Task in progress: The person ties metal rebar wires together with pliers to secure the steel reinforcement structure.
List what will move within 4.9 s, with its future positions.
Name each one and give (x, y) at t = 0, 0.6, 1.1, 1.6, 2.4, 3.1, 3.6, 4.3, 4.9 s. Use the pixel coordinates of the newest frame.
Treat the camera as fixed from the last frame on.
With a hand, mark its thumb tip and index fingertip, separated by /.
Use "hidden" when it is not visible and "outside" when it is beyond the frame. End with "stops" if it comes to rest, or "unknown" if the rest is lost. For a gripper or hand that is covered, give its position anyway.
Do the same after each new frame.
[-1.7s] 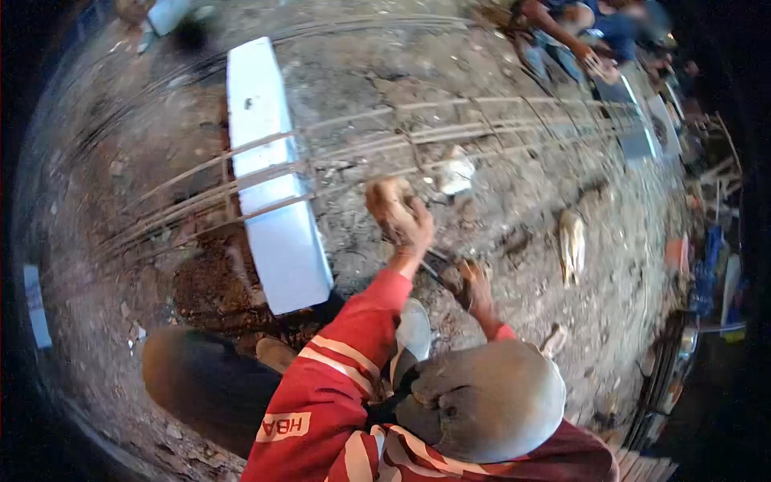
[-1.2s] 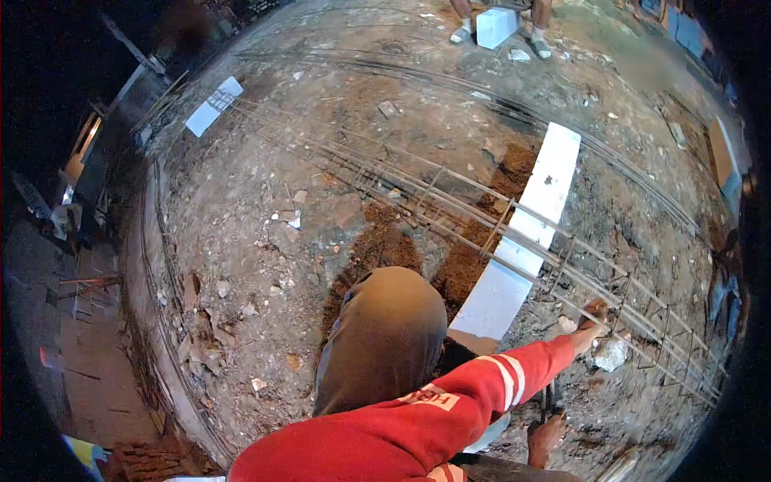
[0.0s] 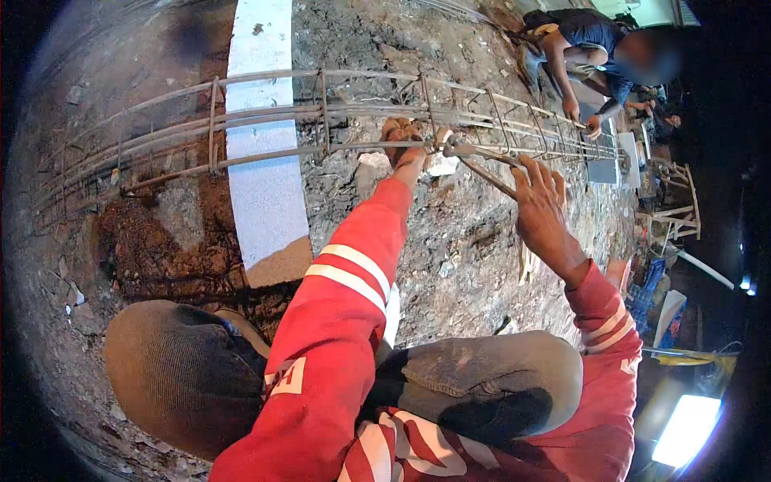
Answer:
long metal pliers: (482, 163) (472, 172) (471, 180) (437, 198) (445, 203) (440, 204) (446, 212) (465, 194) (439, 203)
left hand: (401, 124)/(398, 118) (400, 127)/(395, 124) (392, 120)/(389, 121) (388, 124)/(385, 126) (372, 142)/(364, 148) (427, 280)/(418, 256) (384, 200)/(380, 213) (399, 119)/(409, 128) (401, 122)/(408, 128)
right hand: (528, 197)/(521, 170) (515, 207)/(508, 200) (500, 220)/(501, 208) (422, 230)/(435, 228) (434, 245)/(433, 226) (427, 245)/(442, 229) (439, 257)/(417, 249) (477, 241)/(477, 220) (423, 249)/(422, 234)

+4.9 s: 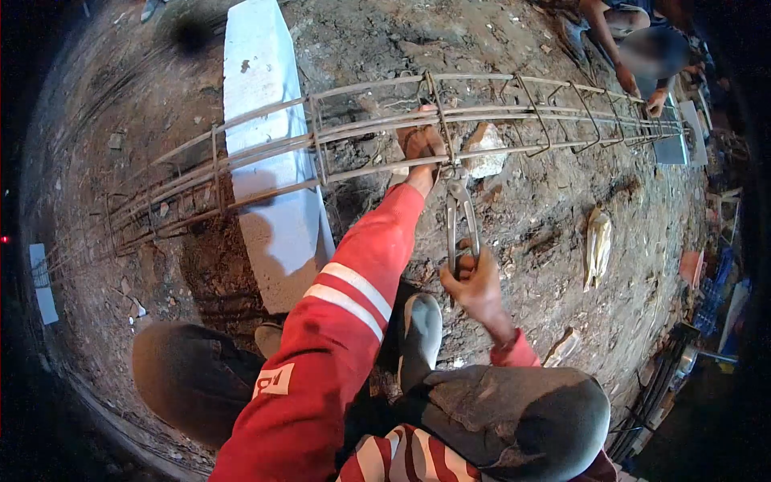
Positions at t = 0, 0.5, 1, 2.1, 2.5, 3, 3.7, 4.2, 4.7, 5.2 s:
long metal pliers: (460, 221) (488, 212) (476, 237) (473, 232) (491, 225) (476, 227) (470, 223) (474, 228) (483, 222) (471, 244)
left hand: (425, 125)/(435, 130) (428, 122)/(436, 123) (424, 142)/(429, 142) (432, 161)/(436, 150) (435, 172)/(467, 166) (493, 188)/(503, 180) (486, 187)/(500, 183) (492, 184)/(505, 182) (486, 166)/(485, 175) (498, 174)/(506, 182)
right hand: (450, 271)/(453, 251) (508, 261)/(520, 246) (496, 293)/(488, 263) (497, 289)/(467, 265) (508, 273)/(516, 246) (485, 262)/(491, 265) (465, 250)/(480, 272) (473, 265)/(492, 272) (488, 246)/(508, 233) (472, 277)/(469, 277)

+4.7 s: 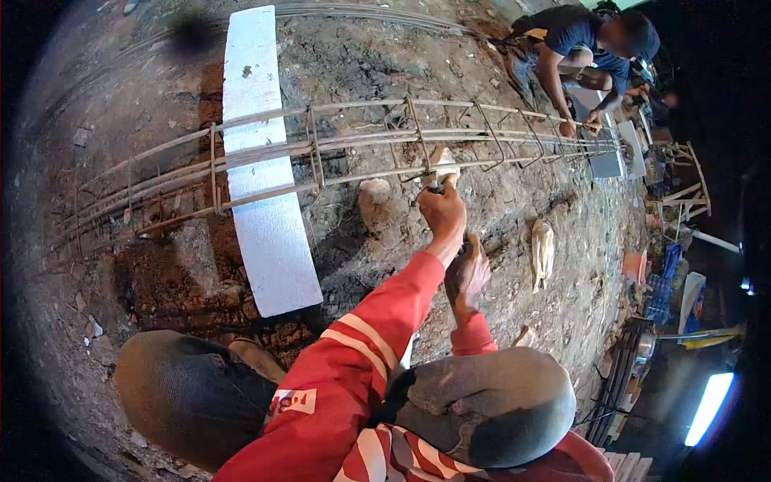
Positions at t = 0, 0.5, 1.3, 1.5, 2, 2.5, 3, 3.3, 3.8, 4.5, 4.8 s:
long metal pliers: (453, 223) (448, 240) (524, 218) (514, 230) (499, 242) (491, 245) (484, 248) stops
left hand: (450, 180)/(448, 187) (462, 185)/(467, 193) (511, 182)/(505, 176) (512, 193)/(511, 188) (505, 218)/(488, 207) (505, 156)/(488, 155) (491, 155)/(464, 152) (456, 173)/(422, 163) (391, 175)/(378, 174) (463, 209)/(441, 206) (495, 175)/(490, 173)
right hand: (451, 249)/(468, 238) (443, 274)/(438, 276) (537, 253)/(532, 241) (545, 229)/(538, 223) (498, 224)/(494, 226) (553, 159)/(546, 159) (532, 155)/(527, 151) (552, 186)/(542, 180) (537, 205)/(525, 198) (514, 192)/(506, 191) (516, 192)/(509, 191)

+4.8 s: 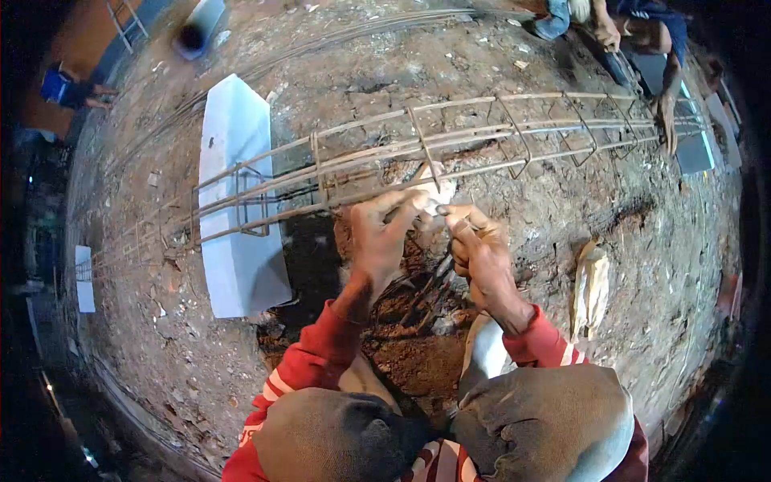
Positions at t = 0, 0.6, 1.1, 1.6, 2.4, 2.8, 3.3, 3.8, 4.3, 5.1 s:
thin tie wire: (434, 211) (443, 190) (430, 190) (431, 194) (427, 198) (437, 197) (430, 180) (428, 184) (439, 196) (430, 231)
left hand: (415, 200)/(420, 196) (436, 180)/(404, 173) (430, 182)/(407, 177) (423, 177)/(390, 170) (425, 182)/(413, 170) (427, 185)/(408, 177) (433, 190)/(423, 183) (431, 190)/(422, 183) (430, 191)/(423, 184) (427, 202)/(426, 190)
right hand: (452, 220)/(443, 219) (463, 215)/(459, 205) (439, 198)/(431, 193) (442, 220)/(427, 210) (433, 202)/(426, 209) (451, 207)/(448, 212) (437, 160)/(440, 152) (445, 178)/(450, 174) (460, 214)/(455, 189) (439, 270)/(432, 258)

